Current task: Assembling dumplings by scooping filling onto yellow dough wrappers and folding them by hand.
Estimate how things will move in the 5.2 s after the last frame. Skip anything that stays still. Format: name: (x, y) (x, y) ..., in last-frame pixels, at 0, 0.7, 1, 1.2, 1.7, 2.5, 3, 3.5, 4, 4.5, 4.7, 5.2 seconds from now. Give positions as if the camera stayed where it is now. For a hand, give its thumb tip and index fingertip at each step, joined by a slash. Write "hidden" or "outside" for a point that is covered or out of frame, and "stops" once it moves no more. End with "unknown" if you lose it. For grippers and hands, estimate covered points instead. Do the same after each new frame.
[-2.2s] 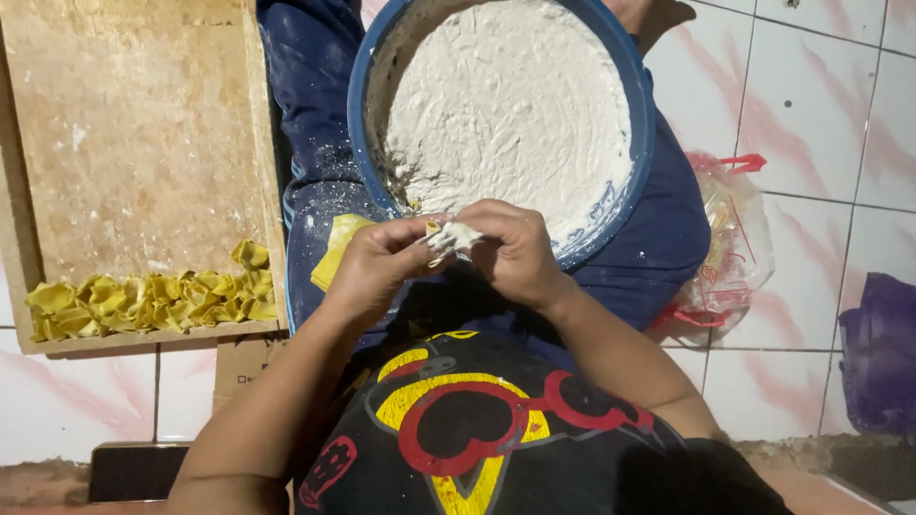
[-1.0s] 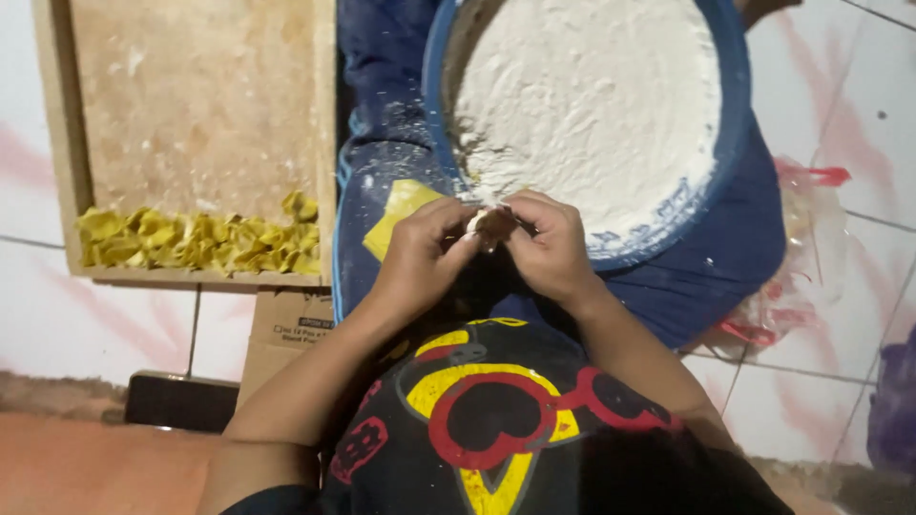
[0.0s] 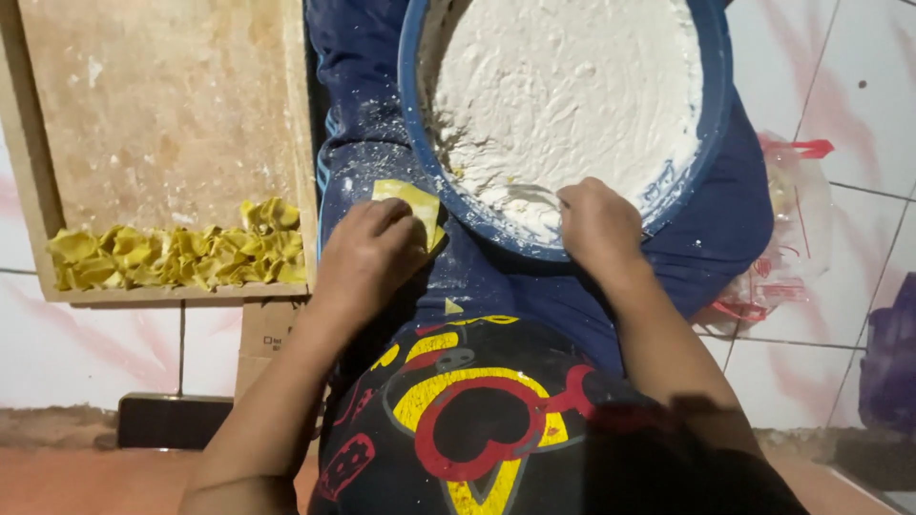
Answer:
metal fork: (555, 199) (525, 188) (505, 199) (507, 203) (480, 198) (508, 204) (488, 224) (515, 181) (486, 207) (535, 181) (541, 181) (527, 179)
yellow dumpling wrapper: (408, 209) (370, 197) (384, 193) (394, 180) (418, 183) (466, 225) (473, 242) (506, 221) (479, 233) (223, 198) (231, 207) hidden
yellow dumpling wrapper: hidden (390, 241) (390, 241) (390, 241) (390, 241) (390, 241) (390, 241) (390, 241) (390, 241) (390, 241) (390, 241) (414, 237)
left hand: (421, 242)/(419, 231) (316, 179)/(343, 181) (355, 182)/(360, 192) (369, 171)/(386, 173) (366, 170)/(391, 161) (428, 189)/(462, 189) (464, 235)/(455, 203) (476, 224)/(472, 206) (471, 239)/(475, 227) (231, 197)/(213, 202) (240, 208)/(222, 216) (406, 265)/(411, 246)
right hand: (567, 209)/(562, 202) (538, 200)/(526, 197) (517, 207)/(508, 206) (521, 217)/(510, 206) (510, 219)/(501, 205) (484, 208)/(483, 202) (488, 223)/(475, 216) (500, 224)/(497, 211) (491, 218)/(478, 204) (524, 207)/(514, 200) (532, 206)/(524, 198) (546, 189)/(534, 184)

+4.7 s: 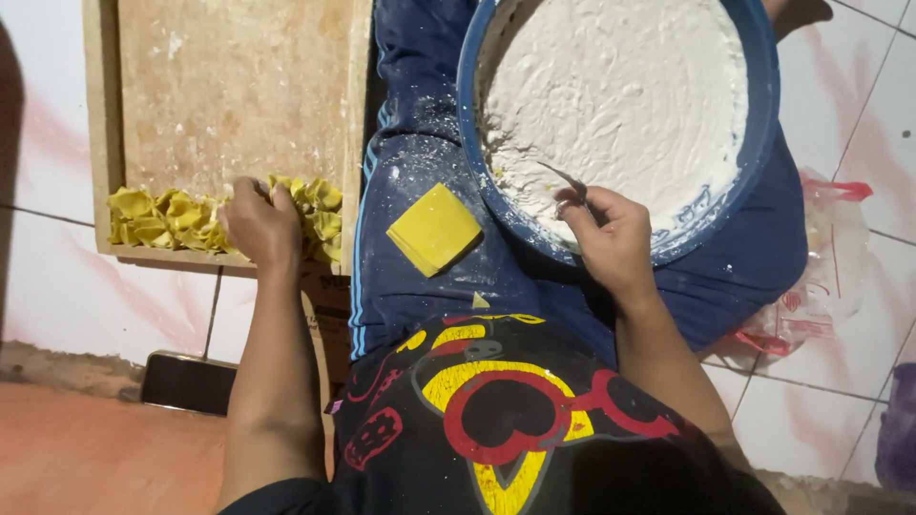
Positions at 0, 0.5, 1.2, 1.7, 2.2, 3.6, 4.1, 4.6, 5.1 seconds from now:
metal fork: (578, 187) (561, 186) (546, 215) (540, 194) (533, 203) (532, 227) (559, 200) (583, 214) (561, 188)
yellow dumpling wrapper: (434, 229) (462, 220) (434, 199) (439, 189) (465, 183) (520, 242) (562, 203) (609, 222) (604, 216)
left hand: (282, 190)/(265, 195) (438, 257)/(445, 238) (381, 181)/(394, 189) (398, 183)/(404, 180) (419, 167)/(438, 165) (501, 172)/(521, 208) (497, 202)/(506, 200) (515, 221)/(515, 202) (532, 219)/(533, 204)
right hand: (567, 211)/(560, 203) (580, 198)/(568, 192) (555, 222)/(547, 221) (551, 208)/(539, 202) (544, 224)/(535, 208) (512, 220)/(514, 192) (544, 202)/(544, 194) (580, 221)/(564, 202) (538, 231)/(548, 210)

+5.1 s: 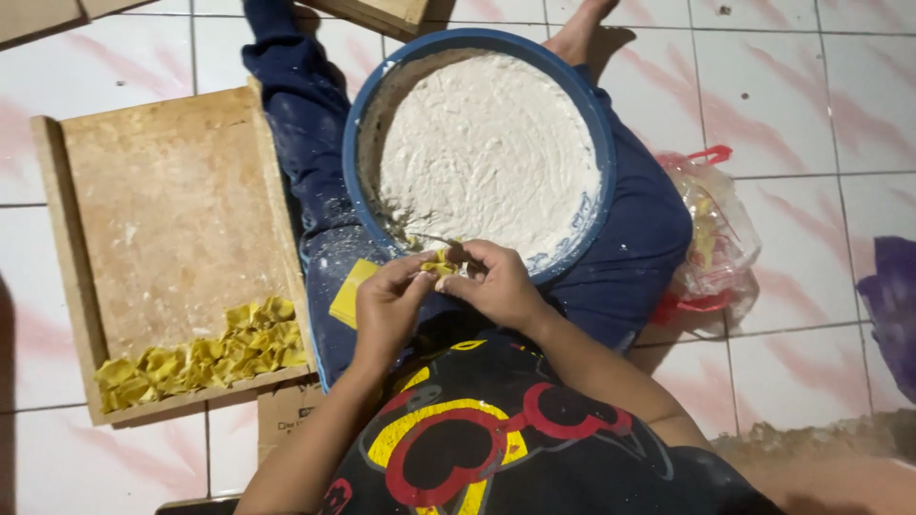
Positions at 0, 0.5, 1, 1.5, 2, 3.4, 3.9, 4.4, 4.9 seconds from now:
metal fork: (451, 245) (433, 267) (463, 242) (458, 241) (477, 243) (477, 257) (452, 249) (417, 268) (419, 279)
yellow dumpling wrapper: (439, 266) (428, 280) (182, 311) (207, 315) hidden hidden hidden hidden hidden
yellow dumpling wrapper: (352, 292) (352, 292) (352, 292) (352, 292) (352, 292) (353, 272) (301, 257) (367, 266) (354, 267)
left hand: (436, 278)/(432, 265) (428, 297)/(423, 279) (188, 314)/(174, 322) (215, 318)/(205, 328) (306, 304)/(302, 292) (373, 317)/(369, 316) (276, 273)/(290, 266) (349, 268)/(366, 257) (337, 250)/(386, 249)
right hand: (444, 286)/(448, 265) (441, 280)/(429, 278) (464, 264)/(454, 259) (457, 262)/(452, 259) (495, 252)/(485, 245) (491, 260)/(486, 263) (471, 260)/(459, 253) (430, 271)/(424, 264) (420, 269)/(413, 269)

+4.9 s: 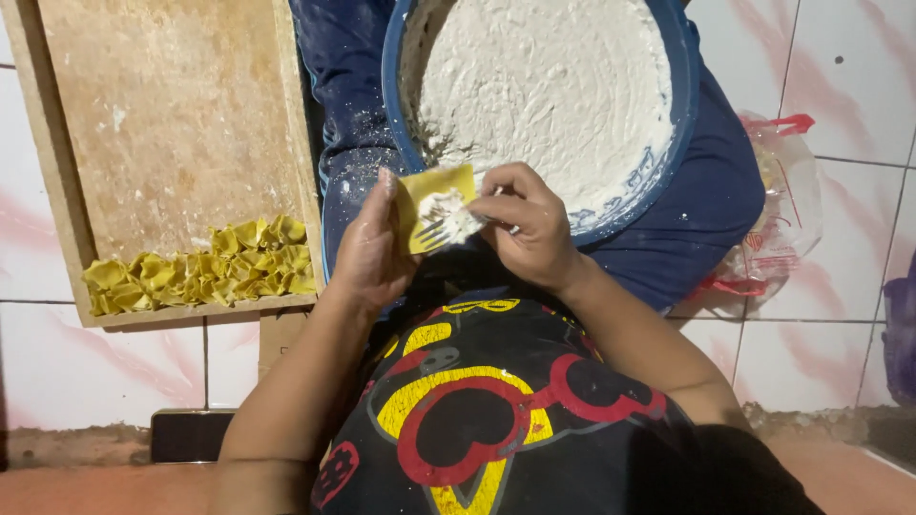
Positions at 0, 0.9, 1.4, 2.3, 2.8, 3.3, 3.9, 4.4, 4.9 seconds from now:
metal fork: (469, 219) (478, 223) (506, 188) (461, 202) (511, 175) (552, 171) (576, 206) (578, 207) (496, 201)
yellow dumpling wrapper: (434, 206) (452, 230) (460, 222) (446, 221) (182, 208) hidden hidden hidden hidden
yellow dumpling wrapper: (383, 216) (383, 216) (383, 216) (383, 216) (383, 216) (383, 216) (408, 217) (373, 216) (464, 206)
left hand: (378, 171)/(431, 177) (449, 226)/(455, 210) (447, 221)/(449, 211) (448, 235)/(443, 211) (179, 210)/(168, 212) (243, 219)/(229, 204) (410, 256)/(405, 254) (333, 198)/(339, 201) (415, 182)/(442, 178)
right hand: (471, 207)/(465, 206) (475, 223)/(461, 219) (496, 223)/(491, 220) (465, 212)/(456, 209) (497, 201)/(491, 192) (568, 191)/(560, 180) (596, 191)/(597, 200) (592, 209)/(587, 208) (508, 219)/(505, 205)

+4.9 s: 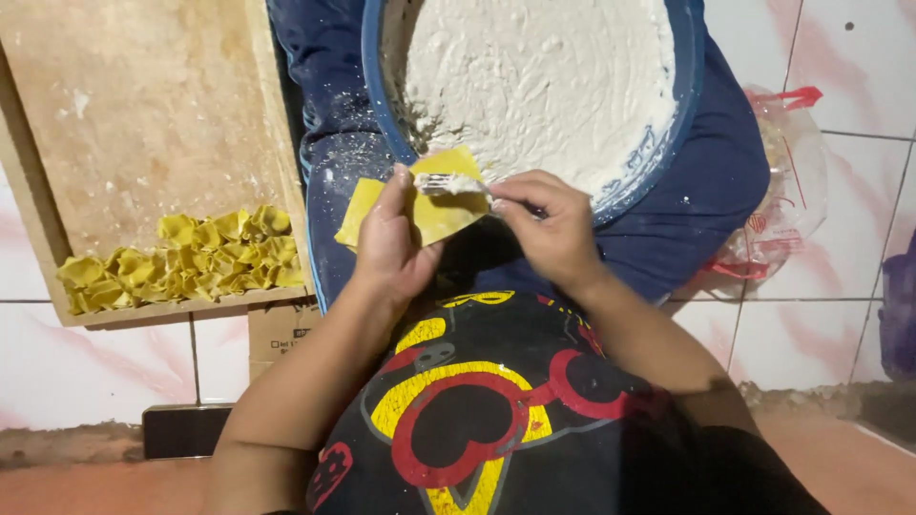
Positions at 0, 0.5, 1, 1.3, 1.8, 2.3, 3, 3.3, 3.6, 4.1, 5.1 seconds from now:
metal fork: (481, 187) (513, 204) (475, 215) (487, 205) (471, 224) (505, 172) (478, 199) (517, 153) (519, 156) (540, 161) (588, 176)
yellow dumpling wrapper: (445, 195) (406, 184) (435, 241) (430, 216) (443, 221) (472, 218) (443, 212) (274, 198) (129, 211) hidden hidden
yellow dumpling wrapper: (359, 212) (359, 212) (359, 212) (359, 212) (359, 212) (359, 212) (359, 212) (359, 212) (359, 212) (359, 212) (381, 214)
left hand: (396, 168)/(425, 163) (340, 157)/(385, 156) (418, 173)/(449, 194) (407, 175)/(452, 182) (443, 220)/(444, 203) (448, 222)/(444, 207) (464, 230)/(453, 197) (290, 198)/(282, 191) (130, 219)/(118, 228) (163, 238)/(159, 227) (370, 237)/(362, 240)
right hand: (494, 206)/(490, 192) (508, 202)/(496, 181) (457, 216)/(448, 187) (464, 208)/(461, 198) (462, 216)/(456, 218) (490, 196)/(488, 208) (467, 210)/(456, 210) (509, 184)/(503, 180) (507, 182)/(505, 190) (549, 184)/(542, 167) (600, 180)/(608, 183)

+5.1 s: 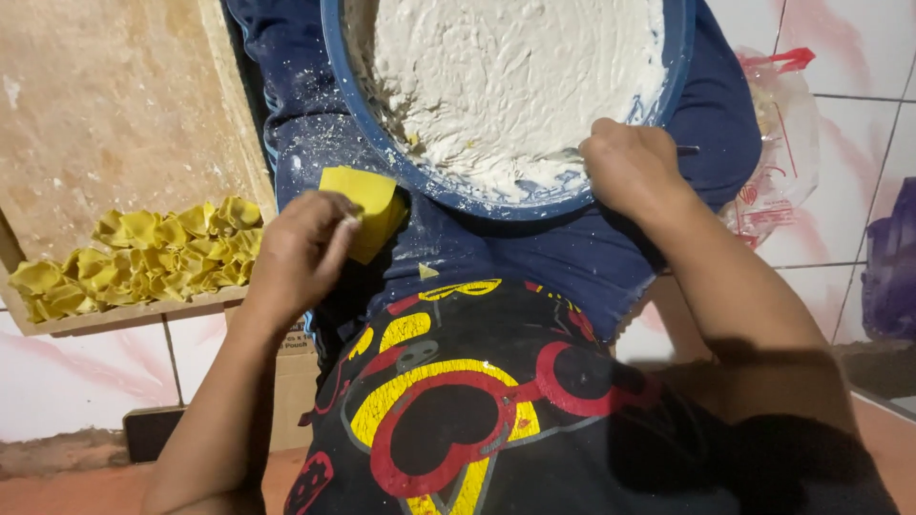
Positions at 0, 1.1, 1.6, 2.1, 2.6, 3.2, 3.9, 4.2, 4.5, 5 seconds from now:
metal fork: (581, 152) (458, 177) (435, 203) (468, 184) (449, 208) (465, 174) (465, 174) (499, 148) (506, 147) (567, 151)
yellow dumpling wrapper: (358, 200) (391, 168) (410, 182) (406, 199) (417, 216) (438, 203) (345, 201) (79, 212) (84, 212) hidden
left hand: (355, 223)/(347, 226) (336, 162)/(358, 150) (381, 168)/(415, 184) (387, 183)/(423, 173) (419, 207)/(422, 193) (433, 202)/(426, 187) (362, 206)/(344, 176) (92, 203)/(75, 215) (90, 214)/(84, 227) (164, 212)/(164, 203)
right hand: (595, 155)/(602, 158) (480, 189)/(474, 178) (440, 177)/(429, 184) (443, 191)/(443, 181) (435, 210)/(431, 203) (436, 222)/(447, 193) (459, 192)/(451, 172) (496, 174)/(485, 167) (496, 168)/(488, 166) (580, 165)/(569, 152)

